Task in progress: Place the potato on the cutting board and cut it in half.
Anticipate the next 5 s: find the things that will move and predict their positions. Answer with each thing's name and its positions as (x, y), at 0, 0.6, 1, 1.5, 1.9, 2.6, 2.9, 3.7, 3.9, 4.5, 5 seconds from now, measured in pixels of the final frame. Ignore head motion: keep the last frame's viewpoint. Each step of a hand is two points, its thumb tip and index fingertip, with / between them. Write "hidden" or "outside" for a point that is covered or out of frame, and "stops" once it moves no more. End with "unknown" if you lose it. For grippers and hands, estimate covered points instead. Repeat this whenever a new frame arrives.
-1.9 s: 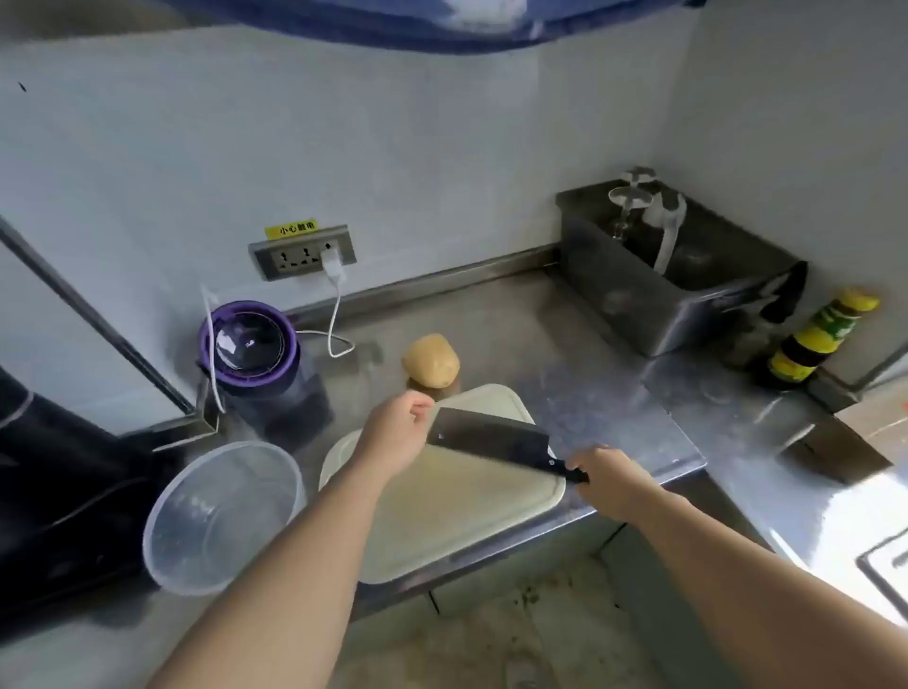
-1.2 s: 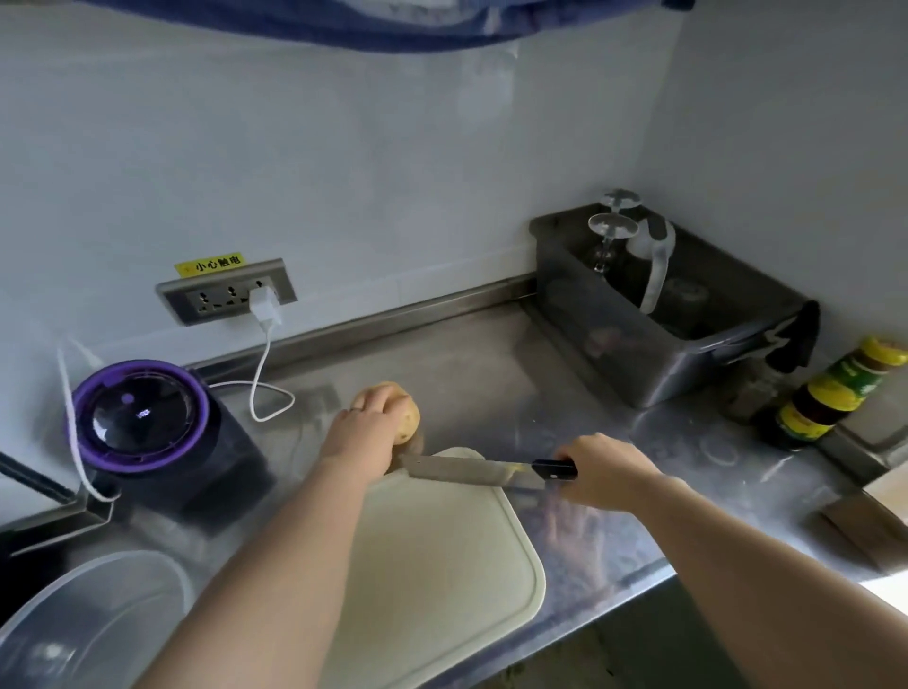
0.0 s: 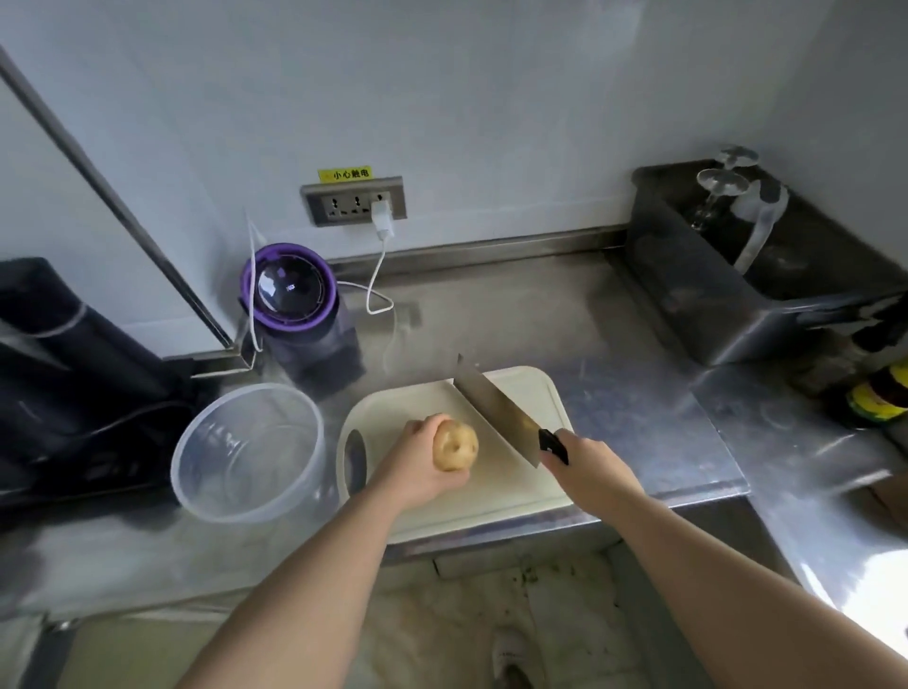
cleaver with black handle: (505, 416) (479, 412) (486, 379) (463, 405) (452, 405) (447, 405) (443, 406) (473, 438) (476, 439) (490, 405) (515, 357)
yellow potato: (453, 446) (445, 442) (453, 426) (452, 440) (453, 439) (455, 428) (455, 428) (462, 433) (462, 427) (484, 416) (484, 416)
left hand: (469, 474)/(451, 417) (458, 460)/(433, 410) (467, 444)/(452, 415) (452, 417)/(440, 421) (457, 421)/(439, 420) (448, 424)/(437, 421) (452, 422)/(435, 416) (454, 425)/(437, 410) (473, 446)/(451, 406) (398, 385)/(398, 428) (444, 356)/(433, 356)
right hand: (542, 443)/(553, 456) (521, 442)/(508, 432) (524, 406)/(514, 395) (510, 445)/(492, 420) (512, 456)/(485, 414) (502, 463)/(476, 422) (493, 460)/(472, 424) (522, 481)/(503, 451) (527, 483)/(503, 450) (538, 434)/(536, 437) (551, 403)/(561, 412)

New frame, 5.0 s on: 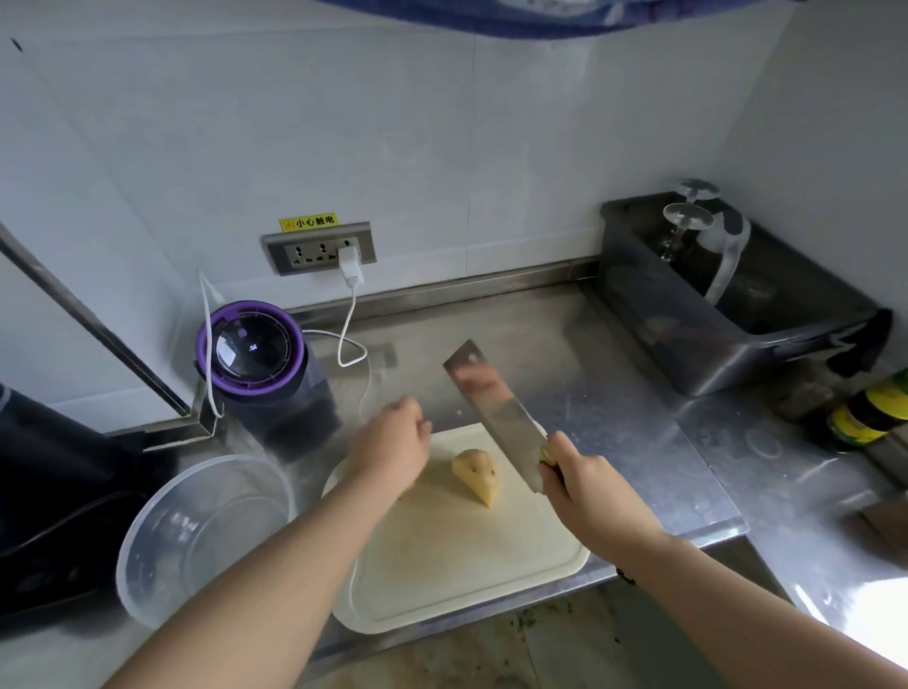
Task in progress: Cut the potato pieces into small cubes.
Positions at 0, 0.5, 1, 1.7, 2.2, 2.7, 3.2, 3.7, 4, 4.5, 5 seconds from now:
cleaver with black handle: (502, 413) (564, 425) (541, 460) (529, 455) (511, 474) (508, 472) (496, 466) (541, 424) (551, 435) (561, 445) (548, 477)
yellow potato: (477, 475) (490, 456) (488, 498) (500, 489) (495, 491) (499, 491) (496, 486) (504, 485) (508, 484) (513, 486) (505, 500)
potato wedge: hidden hidden hidden hidden hidden hidden hidden hidden (464, 469) (436, 459) (436, 459)
left hand: (426, 412)/(414, 411) (498, 441)/(477, 431) (497, 514)/(467, 473) (487, 487)/(470, 477) (488, 485)/(471, 473) (484, 488)/(474, 475) (487, 491)/(475, 476) (526, 505)/(478, 454) (471, 496)/(459, 447) (531, 478)/(486, 453) (486, 501)/(503, 472)
right hand: (545, 461)/(556, 472) (591, 466)/(595, 470) (579, 493)/(579, 498) (577, 500)/(561, 479) (568, 543)/(541, 506) (561, 548)/(532, 489) (539, 536)/(521, 489) (574, 476)/(571, 471) (580, 480)/(575, 453) (598, 489)/(589, 459) (581, 523)/(575, 507)

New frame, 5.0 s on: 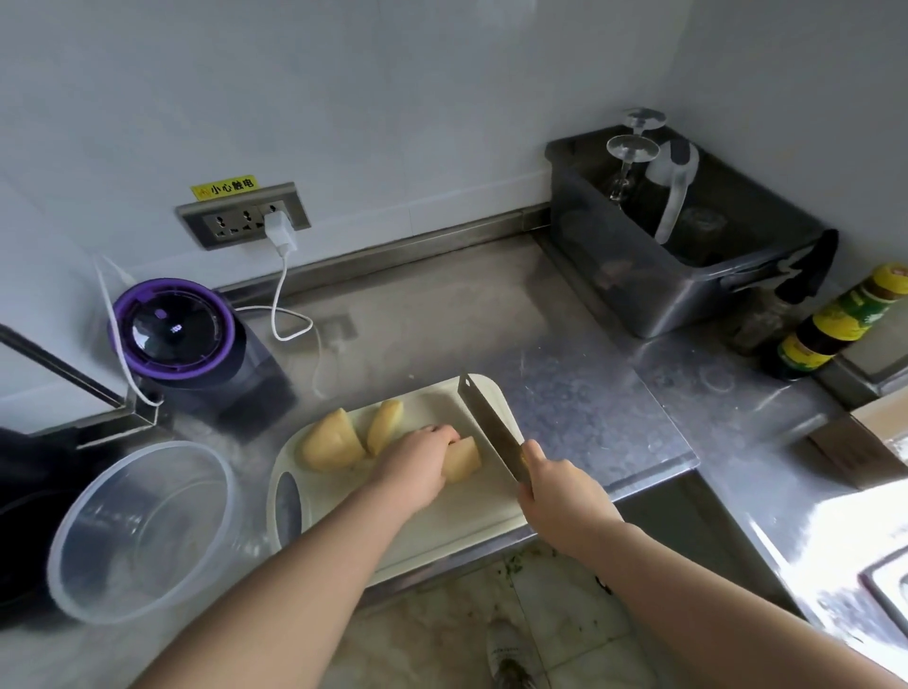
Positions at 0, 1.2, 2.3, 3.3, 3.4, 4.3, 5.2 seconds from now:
cleaver with black handle: (497, 432) (478, 449) (473, 443) (472, 443) (473, 443) (525, 407) (531, 399)
left hand: (438, 462)/(456, 432) (447, 445)/(449, 450) (441, 446)/(446, 446) (441, 446)/(443, 445) (441, 446)/(443, 446) (449, 421)/(434, 419) (488, 417)/(478, 411)
right hand: (530, 474)/(525, 459) (535, 505)/(508, 475) (544, 506)/(509, 474) (547, 505)/(512, 472) (545, 506)/(511, 471) (572, 460)/(556, 440) (577, 448)/(562, 429)

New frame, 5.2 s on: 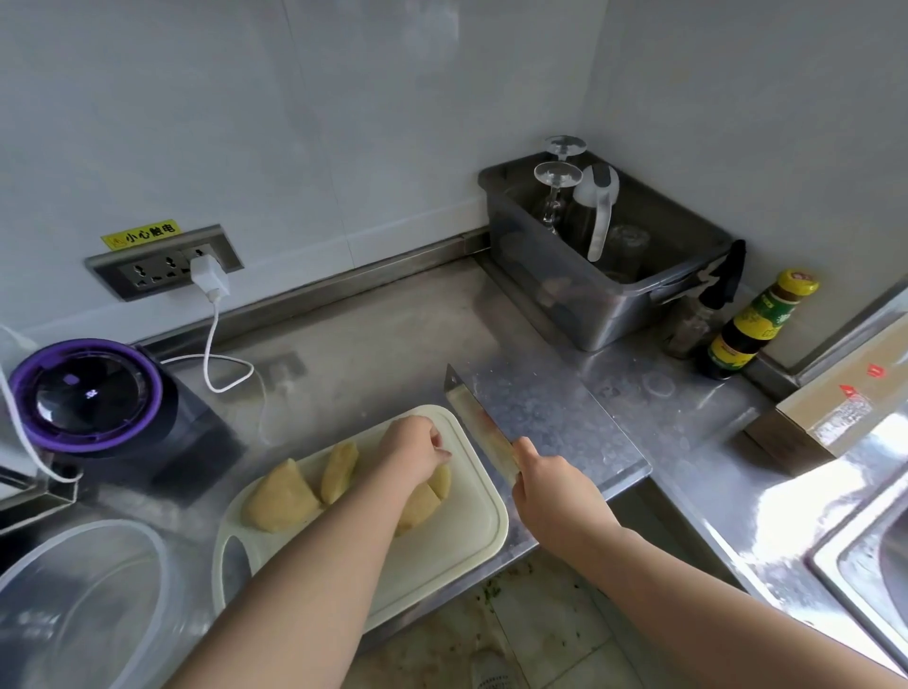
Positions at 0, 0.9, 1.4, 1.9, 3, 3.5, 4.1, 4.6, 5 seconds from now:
cleaver with black handle: (485, 428) (425, 479) (421, 479) (430, 490) (423, 483) (433, 494) (446, 444) (451, 437) (435, 425)
left hand: (446, 449)/(436, 443) (409, 486)/(404, 487) (409, 488)/(402, 487) (405, 494)/(402, 494) (403, 491)/(401, 490) (401, 493)/(400, 493) (383, 472)/(402, 453) (404, 456)/(398, 463) (390, 457)/(404, 455)
right hand: (534, 474)/(518, 455) (502, 530)/(466, 500) (499, 530)/(460, 493) (500, 542)/(466, 511) (503, 541)/(465, 507) (511, 550)/(477, 520) (493, 490)/(490, 490) (457, 517)/(472, 456) (449, 490)/(455, 432)

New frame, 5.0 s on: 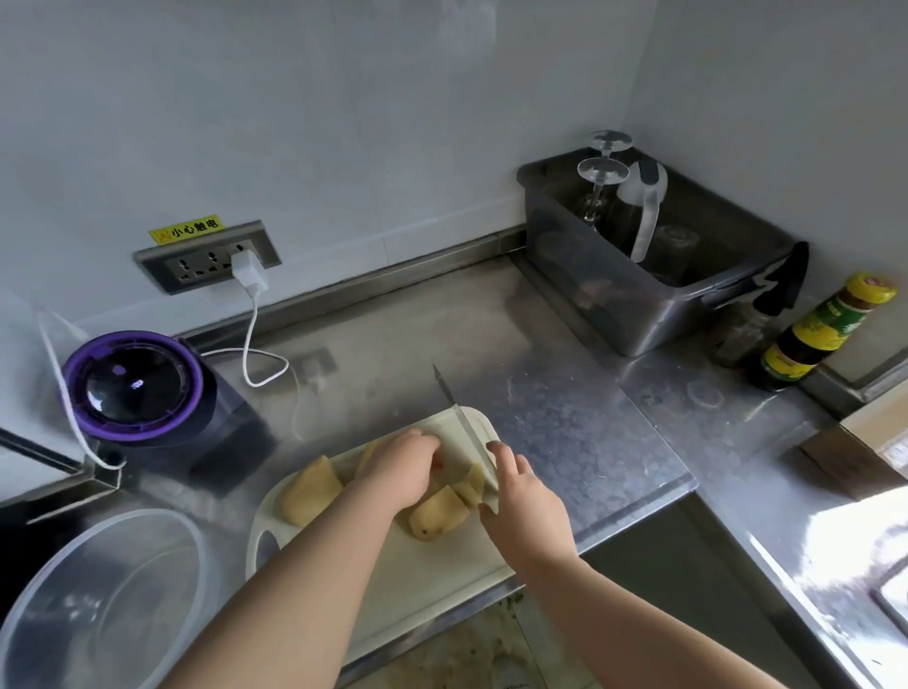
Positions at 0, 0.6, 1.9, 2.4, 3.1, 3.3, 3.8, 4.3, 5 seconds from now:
cleaver with black handle: (470, 428) (517, 406) (521, 403) (529, 399) (469, 450) (449, 474) (435, 475) (454, 491) (443, 491)
left hand: (422, 458)/(436, 456) (474, 489)/(475, 475) (438, 449)/(444, 435) (475, 459)/(480, 459) (446, 505)/(435, 490) (437, 501)/(430, 495) stops
right hand: (483, 495)/(490, 436) (525, 469)/(536, 415) (528, 464)/(540, 411) (534, 462)/(548, 408) (516, 496)/(498, 474) (508, 526)/(484, 495) (525, 554)/(485, 518) (530, 550)/(493, 513) (528, 552)/(486, 506)

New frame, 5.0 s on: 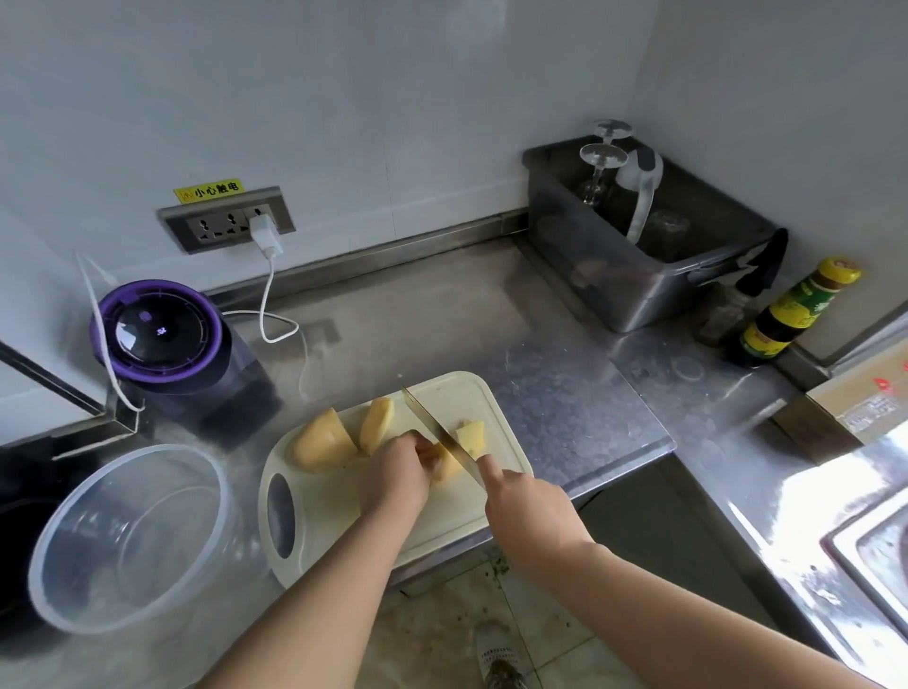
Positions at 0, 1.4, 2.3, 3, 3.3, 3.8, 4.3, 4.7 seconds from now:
cleaver with black handle: (445, 438) (477, 447) (448, 432) (445, 445) (439, 441) (453, 453) (447, 449) (444, 452)
left hand: (435, 449)/(428, 445) (469, 404)/(467, 428) (435, 458)/(426, 452) (430, 458)/(422, 451) (431, 459)/(423, 452) (426, 455)/(420, 448) (428, 460)/(425, 456) (422, 458)/(422, 455)
right hand: (521, 492)/(484, 453) (506, 451)/(481, 435) (504, 467)/(488, 453) (519, 489)/(491, 468) (526, 498)/(490, 471) (527, 501)/(493, 476) (523, 498)/(491, 475) (524, 509)/(490, 490)

